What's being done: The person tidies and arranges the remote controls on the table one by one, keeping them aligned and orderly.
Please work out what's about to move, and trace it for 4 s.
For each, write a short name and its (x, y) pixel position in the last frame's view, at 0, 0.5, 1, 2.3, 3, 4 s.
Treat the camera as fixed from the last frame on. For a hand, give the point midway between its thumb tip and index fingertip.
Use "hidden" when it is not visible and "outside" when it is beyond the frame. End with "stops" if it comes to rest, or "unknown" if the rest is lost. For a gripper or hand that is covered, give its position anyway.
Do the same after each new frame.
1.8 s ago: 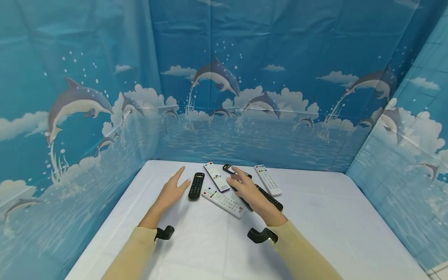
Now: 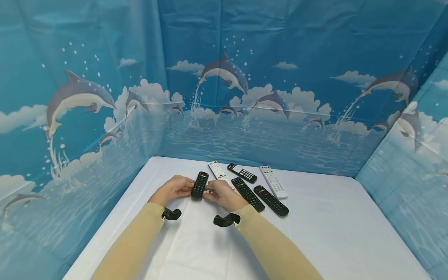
black remote with rounded ends: (199, 185) (200, 180) (194, 181) (168, 209) stops
left hand: (202, 184) (202, 181) (195, 181) (171, 203) (170, 203) (185, 189)
right hand: (211, 188) (212, 182) (208, 179) (185, 202) (183, 207) (198, 197)

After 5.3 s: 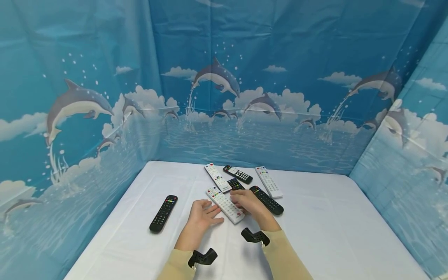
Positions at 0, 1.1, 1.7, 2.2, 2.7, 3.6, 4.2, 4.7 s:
white remote with red logo: (225, 205) (222, 207) (217, 205) (204, 208) (188, 210) (182, 216) (181, 218) (180, 220)
left hand: (216, 202) (224, 206) (218, 204) (206, 207) (192, 208) (185, 207) (184, 207) (183, 210)
right hand: (237, 196) (234, 203) (230, 200) (219, 201) (207, 204) (198, 214) (197, 216) (196, 218)

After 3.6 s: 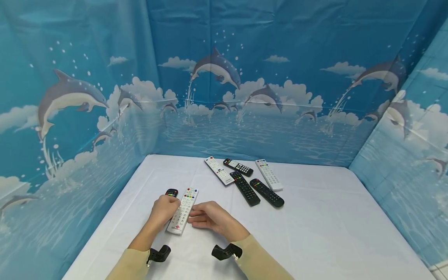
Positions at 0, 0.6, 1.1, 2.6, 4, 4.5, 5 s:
white remote with red logo: (183, 211) (181, 213) (179, 217) (178, 233) stops
left hand: (185, 201) (184, 202) (183, 204) (204, 166) (219, 170) (221, 180) (222, 178)
right hand: (199, 209) (197, 211) (196, 213) (217, 170) (234, 168) (233, 175) (231, 176)

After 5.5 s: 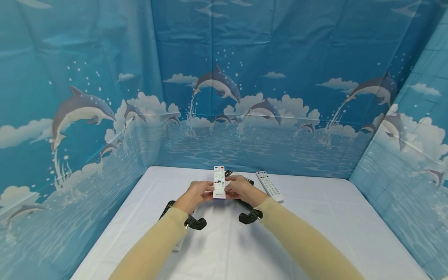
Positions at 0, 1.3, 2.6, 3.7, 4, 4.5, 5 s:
white remote with purple sides: (219, 182) (218, 207) (204, 231) stops
left hand: (221, 186) (217, 211) (204, 227) (204, 218) (208, 207) (224, 198) (235, 195)
right hand: (231, 184) (232, 204) (221, 230) (222, 223) (227, 219) (242, 202) (257, 191)

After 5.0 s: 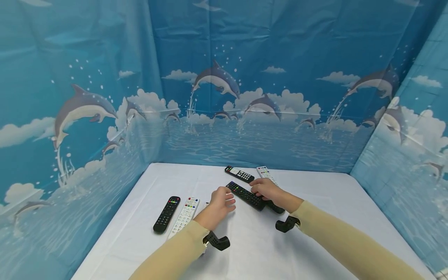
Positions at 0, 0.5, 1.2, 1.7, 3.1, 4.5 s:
long black rectangular remote: (246, 196) (244, 197) (243, 199) (243, 196) (236, 204) (226, 227)
left hand: (236, 191) (239, 193) (247, 198) (246, 196) (238, 202) (229, 217)
right hand: (258, 187) (256, 188) (256, 194) (257, 193) (251, 198) (242, 224)

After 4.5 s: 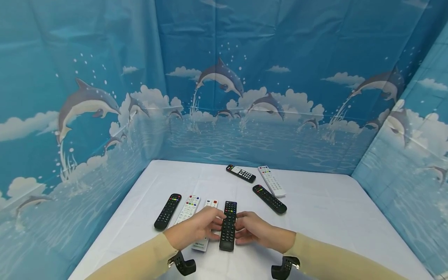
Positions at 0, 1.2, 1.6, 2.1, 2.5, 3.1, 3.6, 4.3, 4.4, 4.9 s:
left hand: (231, 216) (230, 217) (227, 206) (227, 173) (231, 167) (235, 171) (237, 171) (246, 176) stops
right hand: (244, 222) (244, 224) (248, 211) (251, 177) (258, 163) (255, 159) (254, 166) (259, 173) stops

